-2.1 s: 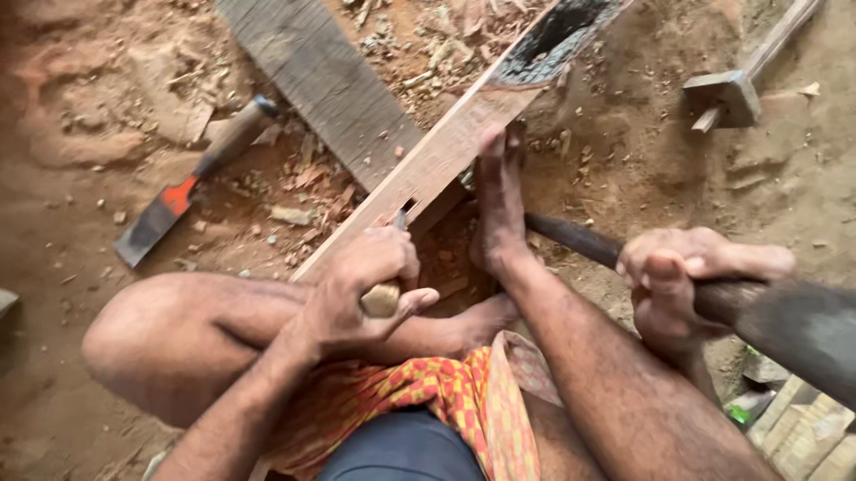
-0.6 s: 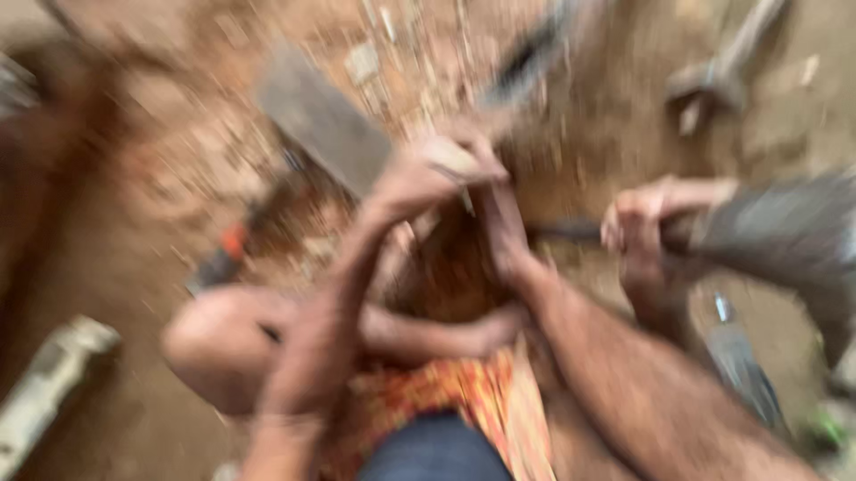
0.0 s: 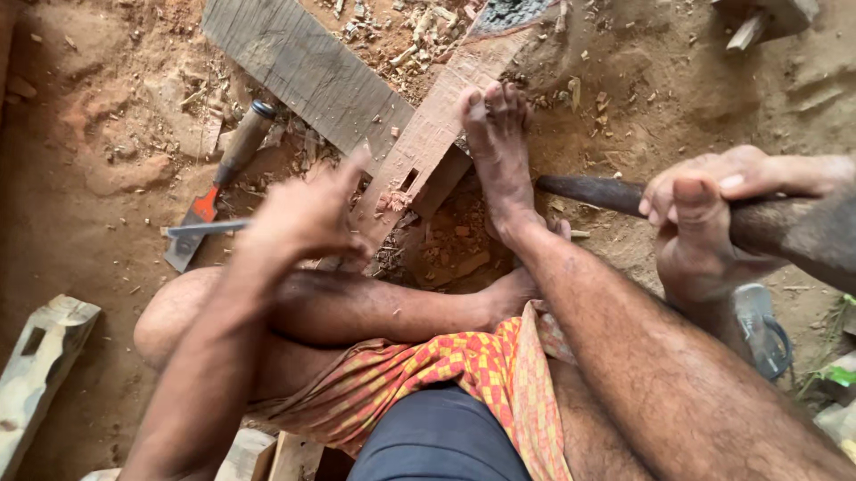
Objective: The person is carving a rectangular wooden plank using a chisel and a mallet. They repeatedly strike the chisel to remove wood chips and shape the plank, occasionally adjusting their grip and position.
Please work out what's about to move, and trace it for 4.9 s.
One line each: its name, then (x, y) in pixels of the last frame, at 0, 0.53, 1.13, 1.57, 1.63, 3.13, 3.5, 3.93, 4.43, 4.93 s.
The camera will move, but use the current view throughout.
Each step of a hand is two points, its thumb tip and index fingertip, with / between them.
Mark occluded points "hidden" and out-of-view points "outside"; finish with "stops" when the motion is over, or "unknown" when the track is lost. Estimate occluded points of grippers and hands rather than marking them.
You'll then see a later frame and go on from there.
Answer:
narrow chisel with wooden handle: (261, 224) (345, 159) (325, 201) (294, 213) (301, 199) (412, 114) (422, 118) (467, 170) (458, 177) (474, 126)
iron adze with dark wooden handle: (749, 224) (738, 195) (703, 96) (732, 181) (735, 197) (755, 239) (770, 235) (796, 186) (752, 182) (839, 138)
left hand: (385, 217)/(367, 144) (391, 169)/(365, 129) (399, 208)/(352, 197) (402, 225)/(353, 206) (411, 217)/(366, 195) (471, 108)/(452, 115) (486, 122)/(466, 124) (525, 201)/(493, 170) (487, 199)/(489, 176) (504, 148)/(507, 125)
right hand: (508, 130)/(466, 95) (488, 102)/(465, 85) (477, 91)/(458, 59) (507, 109)/(467, 83) (506, 114)/(468, 87) (470, 116)/(493, 83) (493, 114)/(491, 100) (519, 143)/(489, 145) (636, 180)/(653, 128) (674, 127)/(704, 104)

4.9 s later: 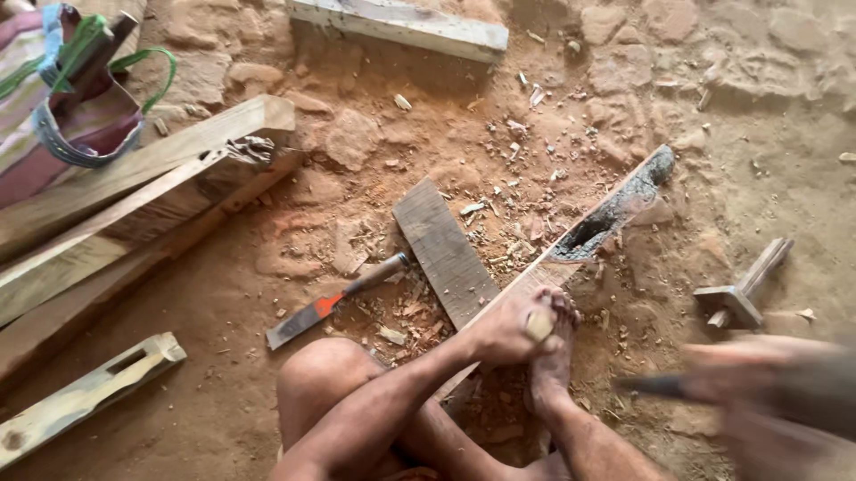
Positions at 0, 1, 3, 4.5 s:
narrow chisel with wooden handle: (535, 325) (547, 293) (429, 330) (430, 311)
iron adze with dark wooden handle: (789, 390) (713, 348) (673, 426) (620, 401)
left hand: (556, 345)/(558, 332) (577, 296)/(570, 302) (482, 339)/(477, 290) (459, 341)/(454, 303)
right hand: (683, 358)/(701, 349) (624, 319)/(645, 324) (524, 312)/(519, 288) (542, 338)/(553, 324)

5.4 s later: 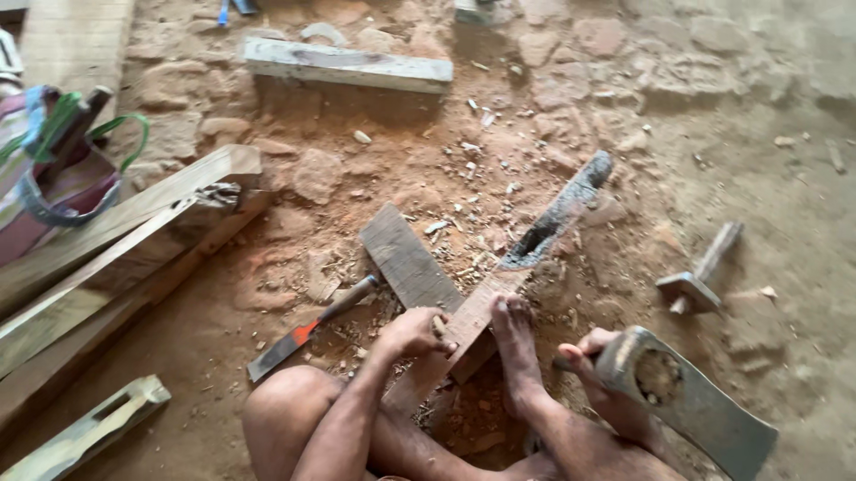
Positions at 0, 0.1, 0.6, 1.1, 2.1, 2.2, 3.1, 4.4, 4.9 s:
narrow chisel with wooden handle: (417, 334) (419, 325) (409, 341) (431, 319) (532, 346) (532, 344) (515, 324) (491, 317) (471, 295)
iron adze with dark wooden handle: (639, 371) (640, 366) (652, 377) (657, 388) (652, 415) (655, 418) (674, 409) (634, 419) (700, 426)
left hand: (458, 353)/(449, 320) (464, 335)/(444, 319) (476, 338)/(451, 307) (471, 334)/(452, 311) (573, 372)/(559, 336) (563, 365)/(549, 327) (465, 300)/(468, 276) (439, 269)/(455, 258) (504, 290)/(502, 276)
right hand: (568, 347)/(580, 350) (569, 347)/(581, 354) (573, 353)/(584, 364) (567, 357)/(585, 370) (561, 384)/(571, 365) (566, 387)/(575, 369) (567, 395)/(568, 387) (570, 396)/(576, 381) (596, 394)/(600, 382)

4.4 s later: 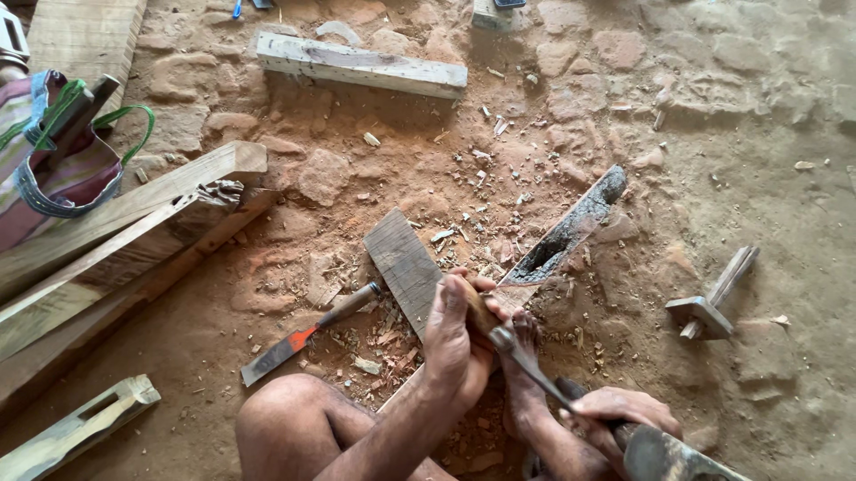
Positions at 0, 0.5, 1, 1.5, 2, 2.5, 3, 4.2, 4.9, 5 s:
narrow chisel with wooden handle: (498, 334) (477, 310) (513, 315) (522, 322) (527, 322) (529, 322) (538, 338) (521, 341) hidden hidden
iron adze with dark wooden handle: (642, 448) (711, 458) (713, 453) outside outside (762, 478) (772, 470) (717, 374) (571, 359) (579, 384)
left hand: (446, 282)/(462, 271) (512, 306)/(510, 291) (549, 336)/(530, 321) (561, 346)/(535, 326) (565, 344)/(537, 323) (569, 350)/(542, 326) (568, 351)/(548, 328) (541, 374)/(542, 335) (528, 370)/(540, 338) (526, 374)/(538, 341)
right hand: (575, 419)/(582, 403) (602, 417)/(607, 405) (650, 426)/(657, 408) (508, 359)/(506, 351) (512, 356)/(511, 358) (506, 353)/(508, 354) (507, 355)/(508, 356) (512, 350)/(510, 348) (511, 353)/(510, 350) (506, 347)/(505, 343)

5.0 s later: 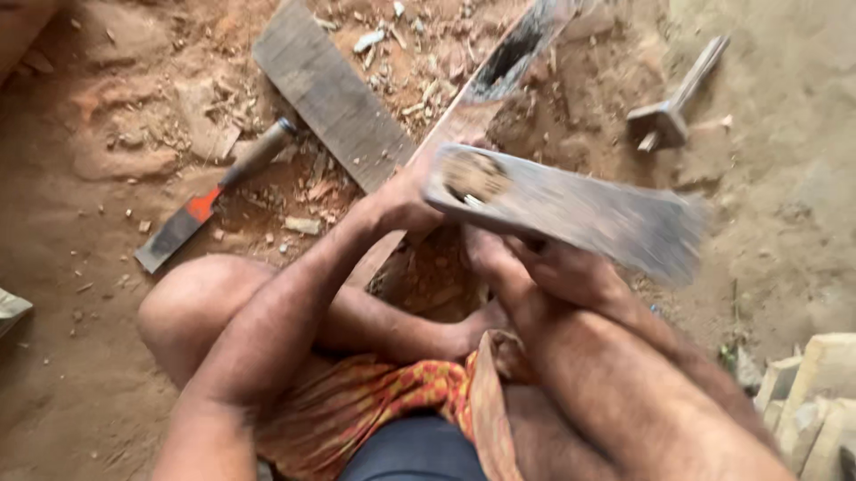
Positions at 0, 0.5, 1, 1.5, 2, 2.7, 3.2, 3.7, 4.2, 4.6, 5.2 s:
narrow chisel with wooden handle: hidden hidden (444, 182) (466, 159) (465, 155) (460, 142) (411, 211) (445, 148) (488, 141) (519, 167) (530, 151)
iron adze with dark wooden handle: (535, 211) (512, 189) (534, 205) (626, 181) (649, 208) (649, 236) (641, 255) (688, 263) (709, 257) (714, 256) (691, 244)
left hand: (485, 210)/(497, 172) (473, 205)/(482, 154) (477, 209)/(479, 177) (497, 171)/(488, 167) (495, 151)/(480, 173) (492, 126)/(478, 129) (441, 190)/(426, 205) (515, 161)/(482, 152) (529, 157)/(496, 140) (553, 172)/(529, 152) (529, 145)/(538, 135)
right hand: (458, 181)/(455, 177) (508, 222)/(510, 215) (518, 213)/(526, 207) (546, 175)/(557, 175) (558, 197)/(575, 189) (560, 201)/(595, 174) (455, 176)/(440, 137) (457, 182)/(462, 163) (465, 183)/(457, 182) (463, 184)/(463, 184) (525, 178)/(535, 177)

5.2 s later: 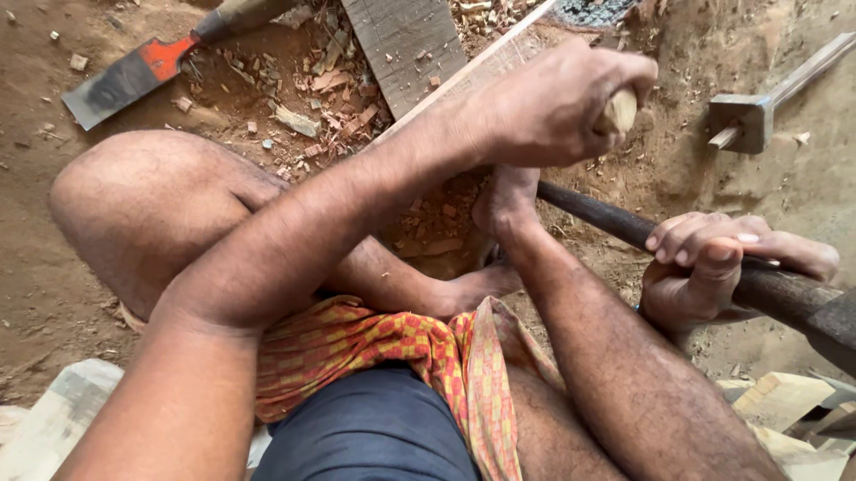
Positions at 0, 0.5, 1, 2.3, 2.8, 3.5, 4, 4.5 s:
narrow chisel with wooden handle: (609, 112) (578, 119) (555, 135) (518, 131) (520, 113) (439, 179) (512, 136) (506, 90)
iron adze with dark wooden handle: (762, 287) (776, 250) (843, 283) (722, 189) (695, 242) (667, 270) (699, 279) (684, 265)
left hand: (611, 104)/(628, 95) (590, 149)/(604, 103) (569, 192)/(553, 150) (522, 177)/(554, 130) (556, 138)/(535, 131) (514, 167)/(505, 172) (622, 65)/(580, 79) (608, 87)/(568, 75)
right hand: (595, 147)/(602, 147) (762, 228)/(745, 231) (487, 180)/(495, 163) (605, 197)/(617, 179) (608, 186)/(630, 184) (608, 205)/(630, 201) (622, 211)/(650, 203) (469, 131)/(494, 114)

